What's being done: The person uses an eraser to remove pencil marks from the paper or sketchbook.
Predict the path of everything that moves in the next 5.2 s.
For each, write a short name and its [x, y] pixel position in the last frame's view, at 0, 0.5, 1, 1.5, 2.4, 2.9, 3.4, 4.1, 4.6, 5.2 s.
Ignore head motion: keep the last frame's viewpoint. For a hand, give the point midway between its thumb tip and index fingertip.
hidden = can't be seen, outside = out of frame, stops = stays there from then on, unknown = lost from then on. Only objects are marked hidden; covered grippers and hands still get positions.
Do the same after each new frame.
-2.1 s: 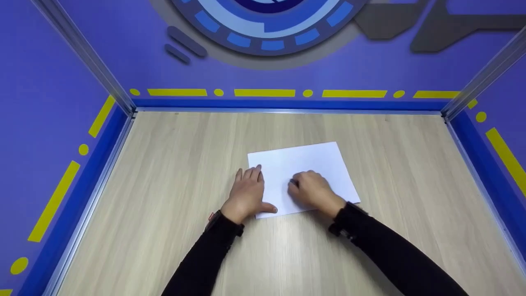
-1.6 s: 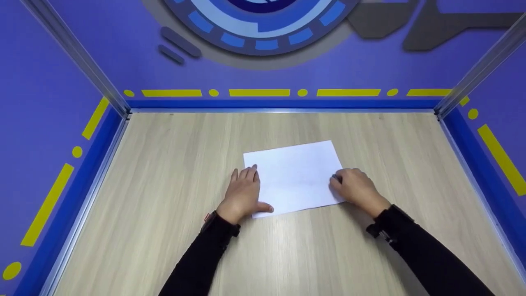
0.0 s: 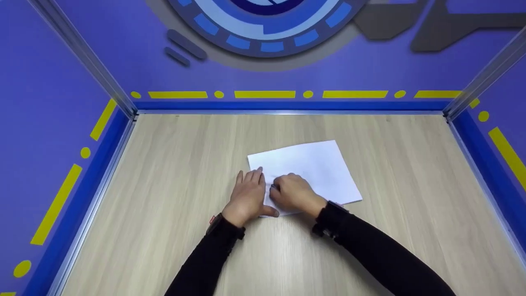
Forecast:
small blue-gray eraser: [274, 187] [273, 188] [330, 177] [332, 176] [280, 182] [331, 173] [332, 174] [269, 183] [305, 176] [331, 173]
right hand: [278, 195] [279, 197] [334, 185] [335, 185] [284, 190] [335, 183] [332, 182] [274, 192] [307, 185] [333, 182]

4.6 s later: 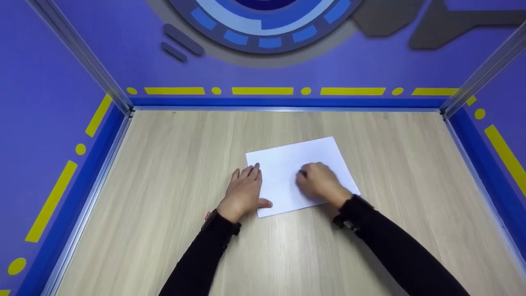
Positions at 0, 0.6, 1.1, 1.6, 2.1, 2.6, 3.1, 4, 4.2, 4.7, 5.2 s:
small blue-gray eraser: [302, 173] [329, 170] [280, 181] [309, 177] [336, 172] [316, 176] [267, 182] [338, 167] [334, 167] [270, 180] [305, 174]
right hand: [305, 181] [330, 179] [284, 190] unknown

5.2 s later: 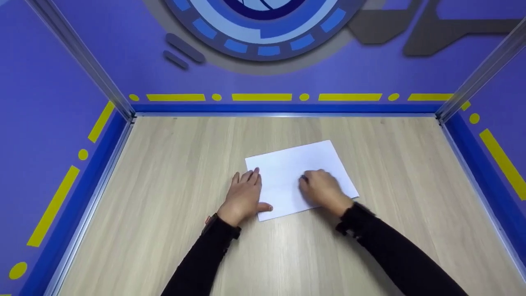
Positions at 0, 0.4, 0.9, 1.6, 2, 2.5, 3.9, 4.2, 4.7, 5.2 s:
small blue-gray eraser: [304, 178] [338, 174] [306, 178] [297, 183] [342, 178] [312, 176] [337, 154] [345, 152] [367, 154] [368, 161]
right hand: [306, 186] [340, 182] [309, 188] [301, 192] [341, 186] [317, 182] [340, 162] [349, 161] [370, 164] [374, 172]

